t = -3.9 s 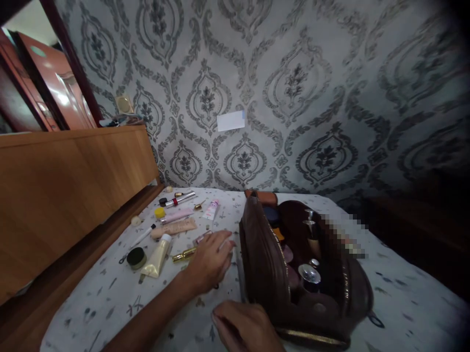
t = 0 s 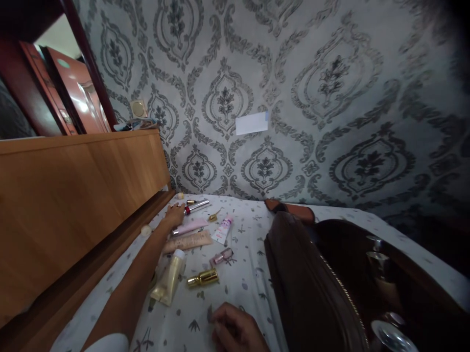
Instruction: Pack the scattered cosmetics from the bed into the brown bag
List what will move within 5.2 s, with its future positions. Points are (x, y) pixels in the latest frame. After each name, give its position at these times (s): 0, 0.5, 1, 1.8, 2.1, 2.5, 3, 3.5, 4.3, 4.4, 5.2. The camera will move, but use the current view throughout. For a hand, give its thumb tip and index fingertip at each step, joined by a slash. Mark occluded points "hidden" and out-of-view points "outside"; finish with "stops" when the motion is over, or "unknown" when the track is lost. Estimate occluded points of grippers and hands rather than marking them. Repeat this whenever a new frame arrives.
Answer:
left hand: (186, 214)/(185, 207) (185, 217)/(183, 211) (185, 218)/(183, 215) (187, 249)/(188, 238) (191, 241)/(191, 235) (187, 236)/(189, 234) (183, 222)/(181, 221) (188, 228)/(191, 225) (195, 229)/(194, 229) (197, 236)/(194, 233) (203, 230)/(202, 234)
right hand: (209, 321)/(212, 328) (209, 321)/(213, 328) (208, 320)/(211, 326) (209, 328)/(210, 330) (211, 329)/(210, 332) (211, 331)/(210, 331) (211, 330)/(210, 330) (215, 335)/(211, 333) (218, 336)/(214, 336) (217, 335)/(214, 336) (213, 328)/(212, 328)

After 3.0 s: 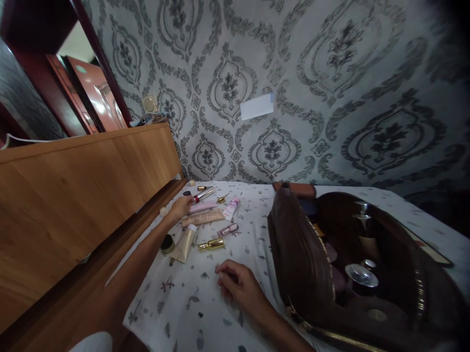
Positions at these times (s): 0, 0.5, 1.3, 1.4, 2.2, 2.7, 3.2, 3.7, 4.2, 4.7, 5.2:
peach cosmetic tube: (203, 217) (203, 217) (203, 217) (203, 217) (204, 211) (220, 235) (217, 232) outside outside (344, 204) (310, 218)
left hand: (195, 203)/(194, 203) (201, 208)/(203, 206) (207, 209)/(206, 210) (208, 214)/(206, 213) (212, 205)/(211, 210) (219, 229)/(230, 233) (204, 221)/(222, 221) (291, 271)/(301, 251) (316, 287)/(353, 288) (315, 292)/(351, 290) (311, 293)/(348, 291)
right hand: (218, 274)/(218, 276) (222, 279)/(219, 278) (224, 279)/(221, 278) (223, 279)/(221, 278) (219, 271)/(219, 273) (224, 264)/(224, 249) (240, 266)/(245, 248) unknown

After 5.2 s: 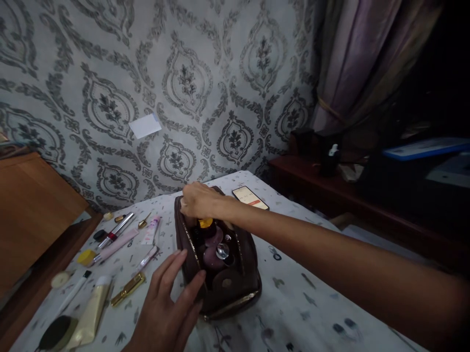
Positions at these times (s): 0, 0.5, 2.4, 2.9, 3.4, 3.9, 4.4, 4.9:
peach cosmetic tube: (189, 219) (193, 213) (195, 210) (202, 210) stops
left hand: (188, 291)/(203, 274) (187, 292)/(203, 275) (182, 298)/(198, 278) (182, 299)/(197, 278) (148, 314)/(160, 298) (133, 305)/(144, 293) (154, 249)/(167, 238) (141, 272)/(150, 264)
right hand: (187, 209)/(188, 208) (193, 207)/(191, 204) (209, 199)/(196, 201) (192, 221)/(177, 229) unknown

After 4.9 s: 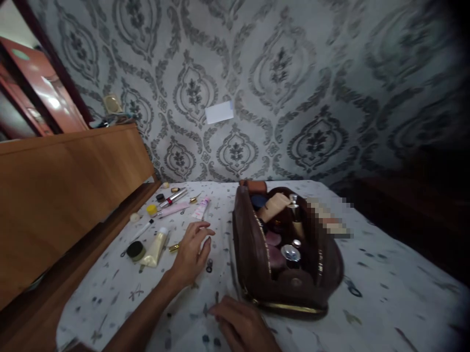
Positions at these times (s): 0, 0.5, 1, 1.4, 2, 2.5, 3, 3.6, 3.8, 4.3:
left hand: (206, 237)/(214, 234) (164, 239)/(165, 229) (162, 243)/(166, 229) (165, 242)/(168, 229) (169, 239)/(170, 231) (173, 238)/(172, 231) (172, 238)/(173, 231) (170, 236)/(172, 229) (162, 233)/(166, 227) (180, 247)/(181, 240)
right hand: (223, 319)/(207, 319) (196, 284)/(190, 285) (196, 282)/(193, 282) (196, 281)/(192, 282) (198, 287)/(191, 283) (200, 288)/(192, 282) (200, 285)/(192, 283) (201, 286)/(192, 283) (199, 284)/(192, 282) (197, 282)/(192, 282)

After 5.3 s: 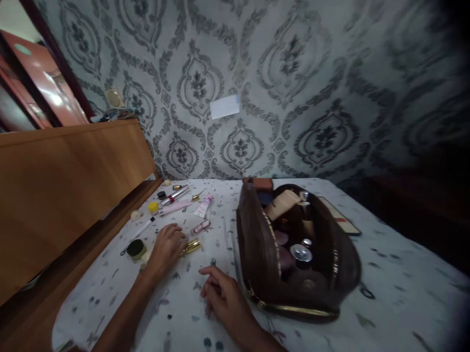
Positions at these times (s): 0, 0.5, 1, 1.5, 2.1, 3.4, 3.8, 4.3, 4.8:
green jar with dark lid: (137, 250) (137, 250) (137, 250) (137, 250) (139, 248) (244, 222) (236, 231) (213, 258) (283, 211)
left hand: (187, 241)/(188, 239) (199, 243)/(198, 238) (196, 249)/(195, 241) (164, 217)/(168, 216) (137, 253)/(143, 240) (249, 237)/(251, 209) (239, 242)/(245, 218) (210, 265)/(221, 243) (287, 223)/(301, 203)
right hand: (204, 284)/(198, 277) (205, 282)/(198, 272) (203, 278)/(201, 265) (203, 276)/(202, 264) (201, 279)/(201, 267) (224, 262)/(198, 278) (235, 255)/(206, 264) (232, 257)/(211, 265) (227, 264)/(204, 269)

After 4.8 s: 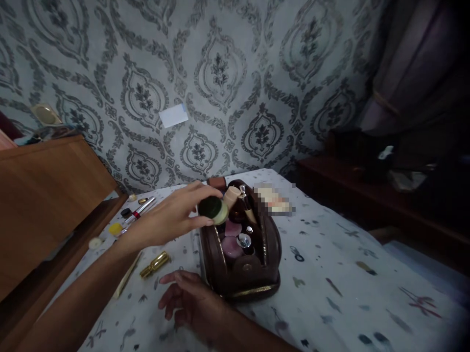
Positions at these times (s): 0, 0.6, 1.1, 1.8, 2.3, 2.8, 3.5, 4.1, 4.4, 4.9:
green jar with dark lid: (213, 209) (237, 218) hidden hidden hidden hidden hidden hidden hidden hidden
left hand: (214, 219)/(224, 199) (233, 225)/(241, 212) (231, 228)/(240, 220) (231, 223)/(232, 225) (232, 216)/(236, 216) (234, 203)/(234, 189) (232, 201)/(232, 198) (234, 228)/(240, 219) (229, 224)/(236, 220) (232, 227)/(236, 219)
right hand: (178, 270)/(161, 282) (177, 273)/(161, 284) (174, 275)/(161, 286) (171, 280)/(161, 287) stops

